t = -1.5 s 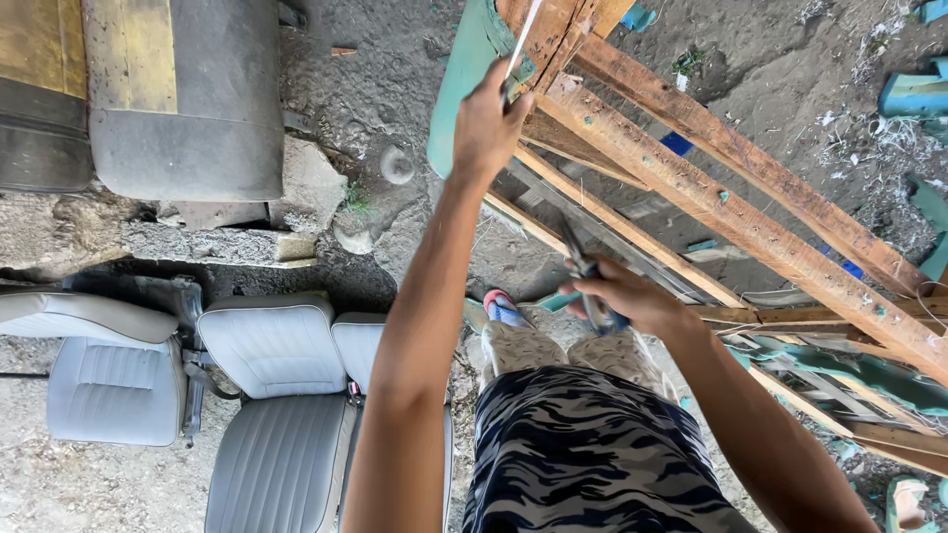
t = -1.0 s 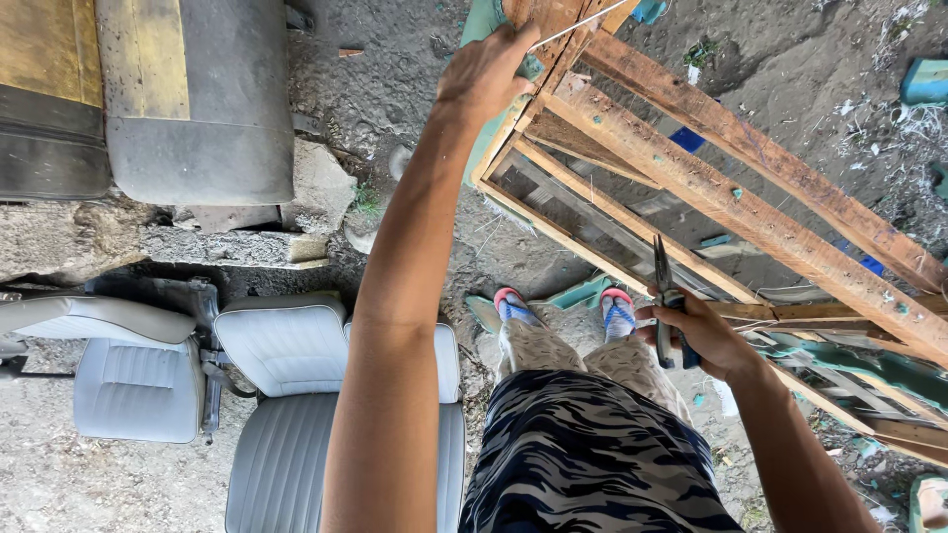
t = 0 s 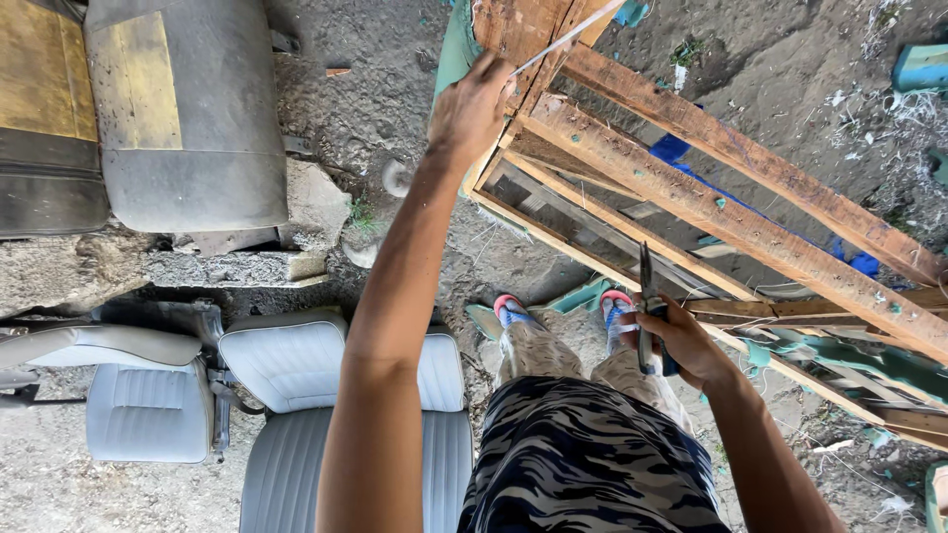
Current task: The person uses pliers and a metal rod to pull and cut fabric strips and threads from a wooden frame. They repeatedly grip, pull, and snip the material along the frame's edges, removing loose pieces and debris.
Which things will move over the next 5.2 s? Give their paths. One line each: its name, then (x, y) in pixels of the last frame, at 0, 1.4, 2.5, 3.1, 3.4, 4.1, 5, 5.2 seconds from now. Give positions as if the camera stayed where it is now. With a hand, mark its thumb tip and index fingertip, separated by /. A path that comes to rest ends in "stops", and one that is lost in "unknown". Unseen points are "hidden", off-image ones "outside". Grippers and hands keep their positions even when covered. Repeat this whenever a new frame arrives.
long-nose pliers with blue-grey handles: (650, 306) (653, 302) (621, 292) (622, 292) (607, 291) (540, 320) (540, 274) (582, 283)
long metal rod (screwdriver) with black handle: (527, 65) (364, 41) (536, 74) (496, 124) (493, 195) (515, 198) (498, 195) (493, 176)
left hand: (502, 92)/(503, 73) (400, 35)/(397, 49) (523, 107)/(517, 88) (484, 139)/(492, 123) (489, 204)/(494, 180) (507, 188)/(522, 170) (495, 183)/(514, 165) (491, 169)/(504, 184)
right hand: (643, 312)/(637, 299) (643, 311)/(635, 300) (614, 300)/(605, 283) (617, 300)/(606, 282) (605, 297)/(594, 281) (547, 354)/(527, 316) (545, 316)/(531, 272) (575, 311)/(589, 248)

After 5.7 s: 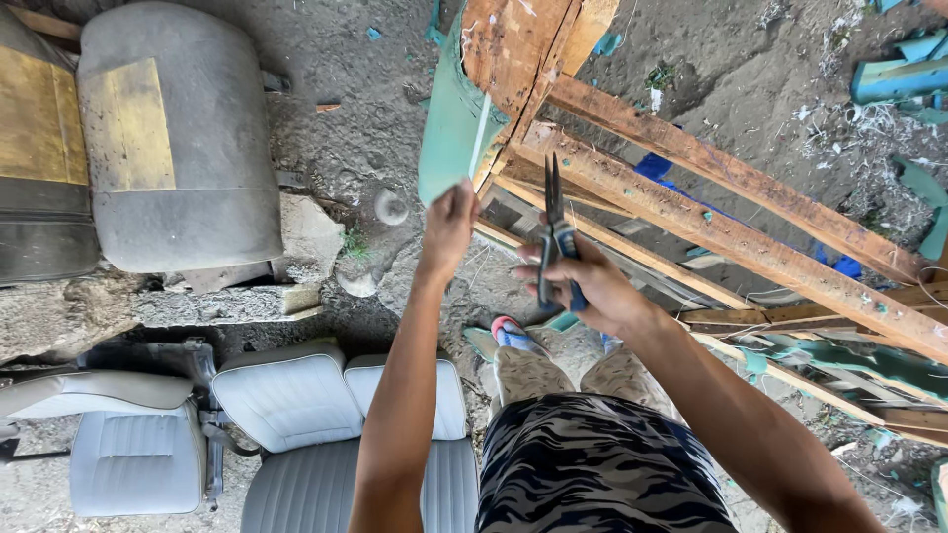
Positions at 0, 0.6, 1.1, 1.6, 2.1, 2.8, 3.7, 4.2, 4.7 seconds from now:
long-nose pliers with blue-grey handles: (557, 232) (559, 218) (567, 218) (538, 222) (503, 189) (548, 151) (694, 267) (871, 401) outside
long metal rod (screwdriver) with black handle: (470, 178) (474, 216) (465, 221) (466, 186) (426, 231) (442, 326) (459, 325) (649, 312) (802, 372)
left hand: (464, 182)/(473, 214) (476, 209)/(487, 234) (463, 197)/(471, 222) (469, 173)/(457, 214) (429, 221)/(422, 262) (442, 319)/(452, 343) (470, 330)/(470, 335) (650, 343)/(648, 334) (793, 388)/(792, 379)
right hand: (547, 270)/(540, 221) (549, 250)/(541, 206) (554, 250)/(546, 208) (529, 259)/(520, 213) (510, 218)/(477, 176) (535, 175)/(537, 176) (688, 284)/(670, 255) (860, 405)/(853, 380) outside

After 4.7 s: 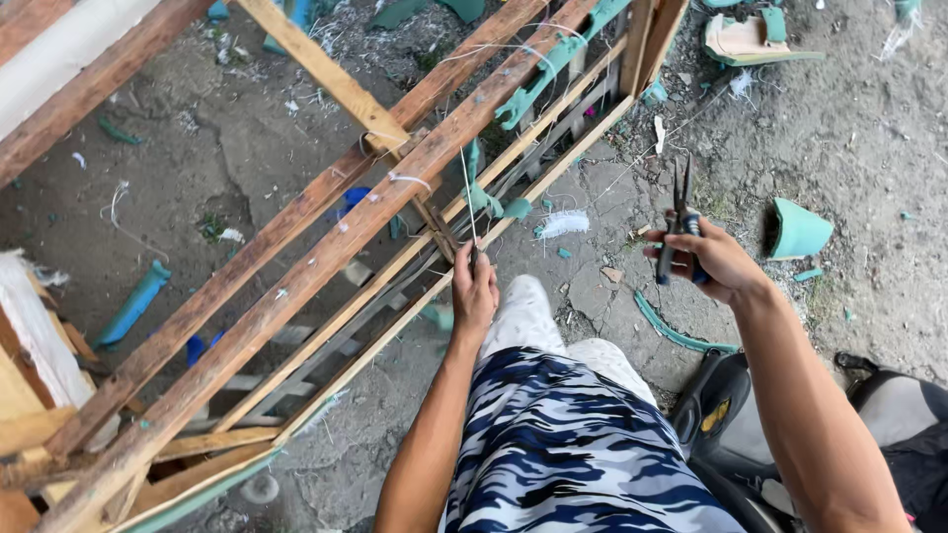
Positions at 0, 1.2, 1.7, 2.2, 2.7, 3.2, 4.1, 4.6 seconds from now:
long-nose pliers with blue-grey handles: (681, 222) (628, 132) (688, 7) outside outside outside outside outside
long metal rod (screwdriver) with black handle: (474, 237) (536, 167) (595, 121) (695, 43) (558, 147) (652, 72) outside outside
left hand: (482, 256)/(484, 242) (553, 185)/(545, 174) (618, 131)/(596, 130) (721, 55)/(690, 54) (603, 147)/(566, 163) (694, 86)/(663, 91) outside outside
right hand: (674, 236)/(668, 213) (630, 154)/(617, 141) (698, 22)/(671, 15) outside/(735, 1) outside outside outside outside

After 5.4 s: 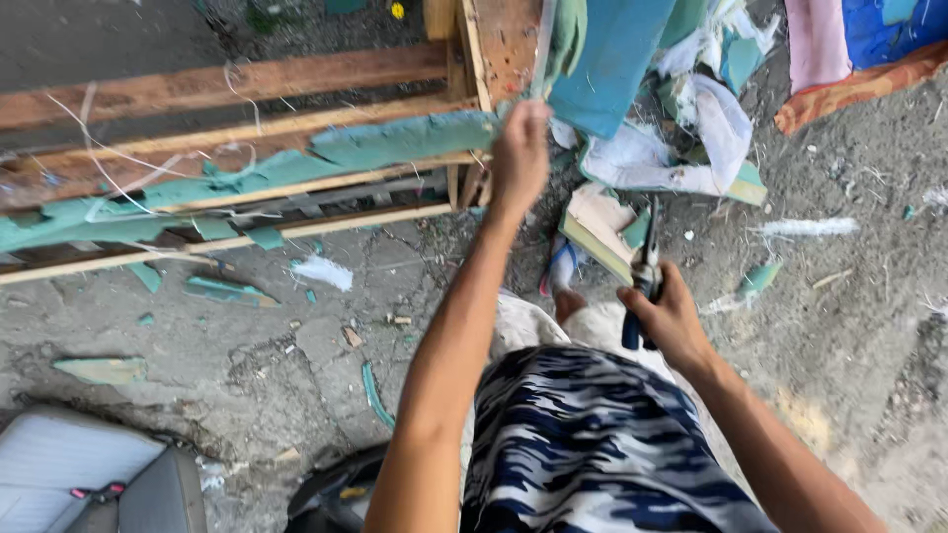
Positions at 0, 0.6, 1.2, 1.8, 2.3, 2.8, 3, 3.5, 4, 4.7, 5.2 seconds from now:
long-nose pliers with blue-grey handles: (646, 274) (634, 249) (700, 169) (674, 236) (669, 242) (699, 186) (701, 175) (693, 182) (597, 169) (575, 157) (562, 123)
long metal rod (screwdriver) with black handle: (536, 96) (552, 198) (559, 196) (568, 187) (557, 189) (550, 195) (531, 147) (541, 130) (538, 249) (542, 318) (553, 305)
left hand: (536, 104)/(548, 104) (558, 204)/(571, 200) (560, 194)/(577, 197) (560, 178)/(578, 182) (561, 188)/(578, 195) (549, 188)/(572, 208) (533, 147)/(553, 173) (530, 121)/(544, 122) (549, 252)/(563, 252) (554, 320)/(570, 320) (565, 305)/(580, 309)
right hand: (623, 291)/(640, 277) (622, 266)/(617, 252) (689, 192)/(680, 176) (670, 243)/(671, 233) (672, 252)/(664, 221) (693, 215)/(679, 192) (695, 181)/(675, 178) (686, 179)/(663, 183) (633, 195)/(565, 179) (615, 172)/(539, 181) (578, 128)/(566, 102)

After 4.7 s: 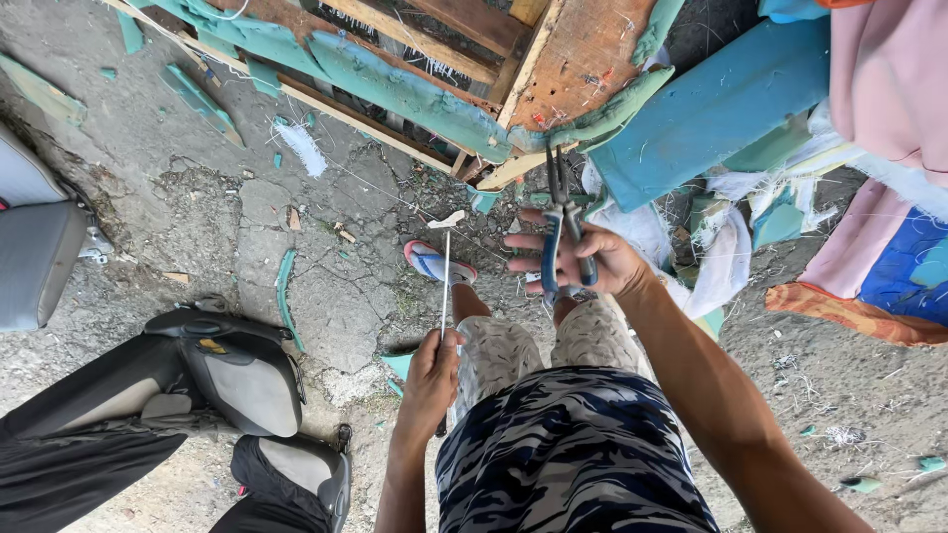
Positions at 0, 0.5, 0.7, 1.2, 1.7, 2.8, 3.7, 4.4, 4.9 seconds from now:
long-nose pliers with blue-grey handles: (563, 216) (584, 173) (604, 181) (652, 257) (585, 223) (580, 183) (674, 300) (726, 261) (742, 281)
long metal rod (screwdriver) with black handle: (443, 329) (461, 324) (472, 318) (513, 250) (513, 255) (517, 284) (587, 240) (600, 209) (612, 189)
left hand: (450, 338)/(466, 346) (469, 332)/(481, 342) (481, 324)/(488, 329) (522, 268)/(510, 237) (523, 274)/(515, 241) (521, 306)/(511, 267) (593, 234)/(602, 248) (642, 253)/(664, 233) (673, 228)/(668, 204)
right hand: (582, 255)/(522, 213) (594, 188)/(600, 157) (588, 207)/(598, 203) (630, 272)/(633, 272) (575, 245)/(557, 232) (582, 195)/(598, 191) (655, 319)/(638, 311) (688, 265)/(684, 254) (714, 287)/(777, 250)

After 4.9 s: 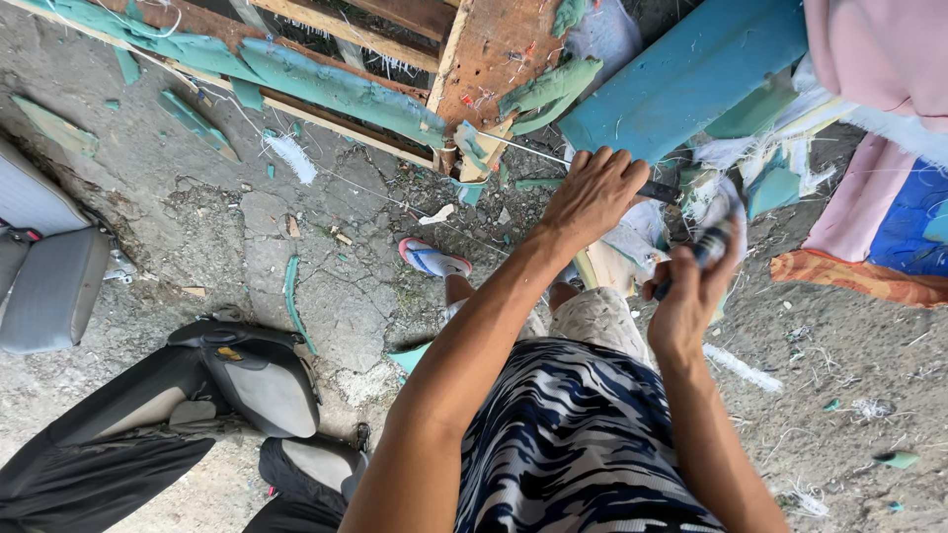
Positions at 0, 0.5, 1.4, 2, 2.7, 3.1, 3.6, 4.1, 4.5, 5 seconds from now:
long-nose pliers with blue-grey handles: (708, 246) (687, 238) (735, 244) (663, 241) (733, 243) (753, 280) (733, 259) (678, 265) (702, 276) (678, 194)
long metal rod (screwdriver) with black handle: (578, 166) (545, 185) (574, 176) (559, 174) (579, 180) (576, 174) (574, 178) (563, 172) (458, 226) (540, 226)
left hand: (642, 200)/(634, 176) (590, 207)/(596, 197) (633, 207)/(638, 185) (617, 204)/(617, 187) (634, 213)/(637, 191) (645, 213)/(639, 184) (626, 206)/(635, 190) (603, 187)/(603, 178) (516, 236)/(507, 227) (607, 253)/(612, 236)
right hand: (680, 254)/(742, 211) (661, 253)/(716, 214) (698, 267)/(767, 227) (639, 271)/(685, 213) (688, 270)/(765, 224) (689, 273)/(793, 255) (684, 270)/(761, 223) (649, 277)/(702, 244) (676, 297)/(702, 253) (654, 227)/(667, 176)

